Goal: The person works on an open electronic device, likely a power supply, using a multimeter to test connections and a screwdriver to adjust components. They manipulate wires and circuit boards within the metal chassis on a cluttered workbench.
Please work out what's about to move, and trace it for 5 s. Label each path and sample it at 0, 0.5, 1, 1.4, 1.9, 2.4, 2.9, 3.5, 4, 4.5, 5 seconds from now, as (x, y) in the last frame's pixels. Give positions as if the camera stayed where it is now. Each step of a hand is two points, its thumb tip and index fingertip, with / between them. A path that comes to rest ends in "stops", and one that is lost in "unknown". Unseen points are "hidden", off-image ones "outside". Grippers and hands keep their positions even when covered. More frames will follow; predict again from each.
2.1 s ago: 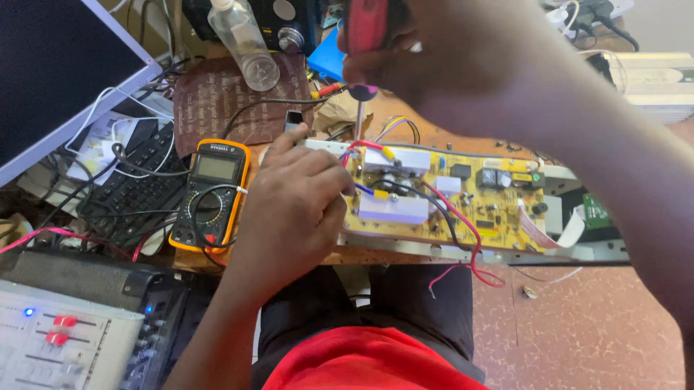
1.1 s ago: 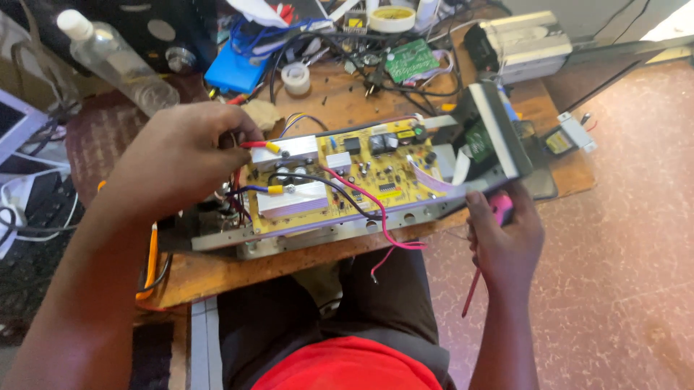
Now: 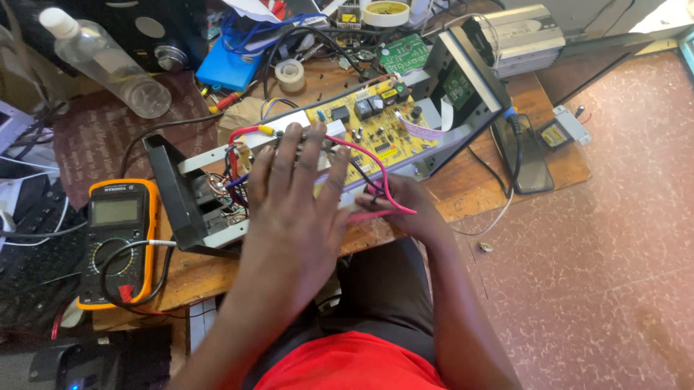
open metal chassis with yellow circuit board: (331, 152) (331, 148) (326, 131) (325, 124) (324, 127) (326, 126) (326, 125) (327, 122) (324, 120) stops
pink-handled screwdriver: (376, 193) (398, 217) (408, 218) (455, 169) (435, 173) stops
white and pink ribbon cable: (434, 133) (434, 133) (434, 133) (434, 133) (420, 105) (426, 94) (421, 83) (422, 83) (421, 82) (434, 91) (446, 100)
left hand: (343, 205)/(345, 154) (185, 199)/(159, 161) (173, 154)/(161, 120) (189, 155)/(167, 124) (182, 159)/(167, 129) (187, 161)/(166, 128) (198, 163)/(165, 123) (322, 159)/(293, 101) (324, 157)/(294, 104) (324, 157)/(294, 106) (318, 159)/(296, 113)
right hand: (359, 197)/(374, 205) (387, 167)/(383, 185) (405, 162)/(403, 158) (448, 155)/(459, 131) (447, 132)/(431, 113) (433, 102)/(426, 94) (426, 106)/(418, 98) (427, 106)/(418, 93) (425, 104)/(419, 96) (426, 111)/(415, 93) (444, 168)/(441, 155)

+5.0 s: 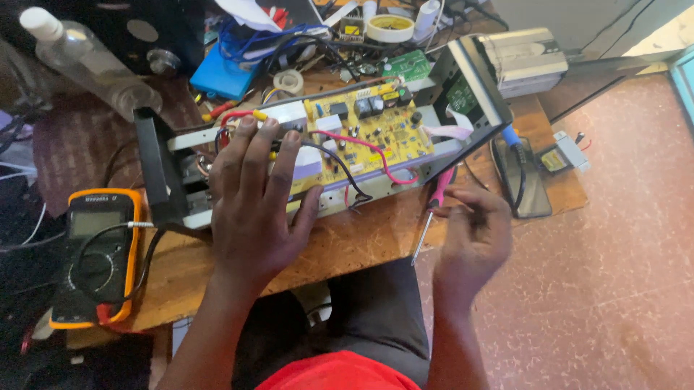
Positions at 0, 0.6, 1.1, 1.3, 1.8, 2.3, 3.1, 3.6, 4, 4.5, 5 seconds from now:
open metal chassis with yellow circuit board: (320, 146) (329, 159) (324, 158) (327, 154) (328, 155) (324, 145) (325, 152) (327, 150) (329, 149) (330, 149) (334, 152)
long red wire: (385, 166) (391, 181) (407, 193) (423, 186) (455, 140) (423, 172) (395, 127) stops
long black wire: (338, 161) (338, 161) (338, 161) (338, 161) (338, 161) (338, 161) (338, 161) (338, 161) (338, 161) (338, 161) (342, 199)
left hand: (317, 185)/(296, 139) (287, 184)/(283, 160) (283, 173)/(278, 164) (287, 176)/(283, 167) (284, 187)/(280, 174) (282, 187)/(282, 171) (279, 194)/(284, 173) (279, 192)/(285, 173) (280, 193)/(285, 172) (300, 188)/(287, 165) (291, 184)/(284, 168)
right hand: (447, 198)/(445, 185) (408, 190)/(397, 189) (453, 196)/(450, 187) (483, 164)/(483, 165) (491, 44)/(478, 47) (457, 112)/(450, 104) (455, 189)/(464, 163) (428, 176)/(436, 180) (427, 178)/(446, 155) (427, 198)/(426, 173) (400, 194)/(394, 183)

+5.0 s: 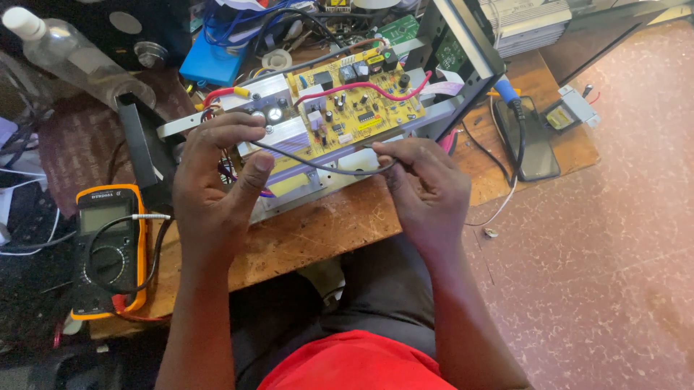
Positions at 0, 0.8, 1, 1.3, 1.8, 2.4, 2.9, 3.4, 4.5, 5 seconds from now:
open metal chassis with yellow circuit board: (309, 117) (317, 123) (315, 119) (318, 119) (322, 118) (322, 120) (321, 120) (321, 122) (325, 118) (325, 118)
long black wire: (325, 168) (323, 157) (325, 152) (329, 148) (336, 156) (308, 178) (320, 164) (316, 153) (325, 167) (309, 170)
left hand: (267, 153)/(260, 138) (296, 149)/(269, 144) (297, 146)/(286, 142) (309, 140)/(297, 137) (310, 145)/(296, 140) (297, 157)/(292, 140) (309, 158)/(294, 131) (320, 158)/(295, 134) (324, 158)/(295, 136) (313, 165)/(296, 134)
right hand: (384, 158)/(377, 148) (373, 145)/(378, 145) (379, 151)/(380, 148) (376, 149)/(388, 110) (376, 142)/(362, 135) (337, 184)/(322, 180) (348, 167)/(349, 156) (355, 156)/(350, 166) (361, 156)/(343, 160) (341, 161)/(344, 146)

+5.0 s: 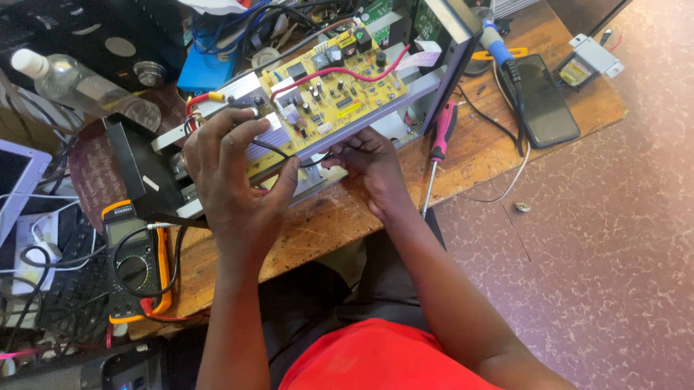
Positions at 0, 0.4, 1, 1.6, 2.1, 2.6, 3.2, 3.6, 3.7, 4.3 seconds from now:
open metal chassis with yellow circuit board: (293, 110) (292, 111) (296, 119) (290, 114) (287, 119) (281, 120) stops
long black wire: (300, 165) (300, 168) (288, 159) (280, 149) (284, 146) (297, 136) stops
left hand: (292, 159)/(266, 130) (291, 159)/(266, 127) (281, 169)/(241, 113) (232, 177)/(203, 127) (252, 196)/(194, 152) (241, 219)/(203, 178) (201, 267)/(196, 240) (239, 262)/(238, 239) (252, 260)/(253, 239) (237, 261)/(237, 243)
right hand: (333, 151)/(334, 136) (337, 153)/(340, 129) (316, 170)/(316, 160) (306, 168)/(302, 168) (315, 180)/(314, 170) (347, 175)/(344, 151) (369, 188)/(351, 182) (417, 205)/(386, 191) (425, 205)/(395, 192) (464, 138)/(460, 114)

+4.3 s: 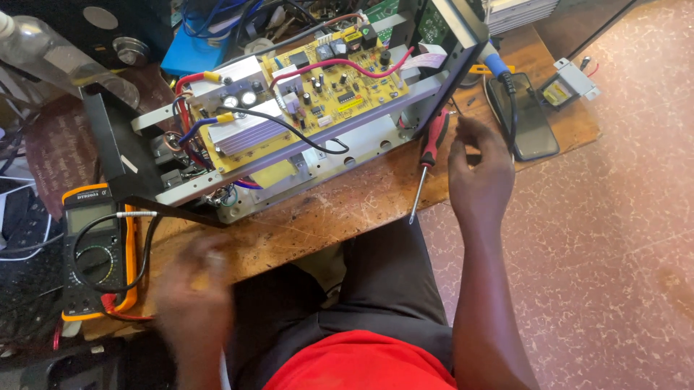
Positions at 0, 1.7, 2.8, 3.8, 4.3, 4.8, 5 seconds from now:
open metal chassis with yellow circuit board: (284, 110) (321, 172) (276, 136) (286, 134) stops
short black wire piece with connector: hidden hidden hidden (352, 227) (372, 234) (334, 241) (342, 231)
left hand: (216, 255)/(217, 236) (219, 306)/(182, 299) (136, 191)/(92, 149) (341, 226)/(349, 205) (359, 239)/(361, 231) (331, 247)/(344, 221) (312, 252)/(311, 216)

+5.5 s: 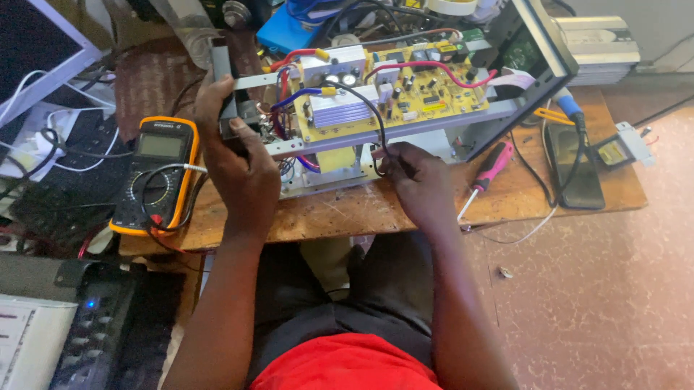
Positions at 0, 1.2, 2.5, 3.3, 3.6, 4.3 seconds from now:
long black wire: (378, 116) (346, 113) (339, 110) stops
short black wire piece with connector: (378, 165) (409, 154) (392, 156) (407, 165) (409, 159) (398, 173)
left hand: (231, 123)/(228, 86) (391, 167)/(403, 164) (392, 154)/(404, 153) (387, 162)/(391, 166) (384, 154)/(389, 155) (384, 157)/(389, 157)
right hand: (393, 165)/(379, 153) (396, 157)/(403, 138) (382, 174)/(400, 142) (403, 176)/(402, 176) (407, 179)/(414, 155) (396, 188)/(398, 177)

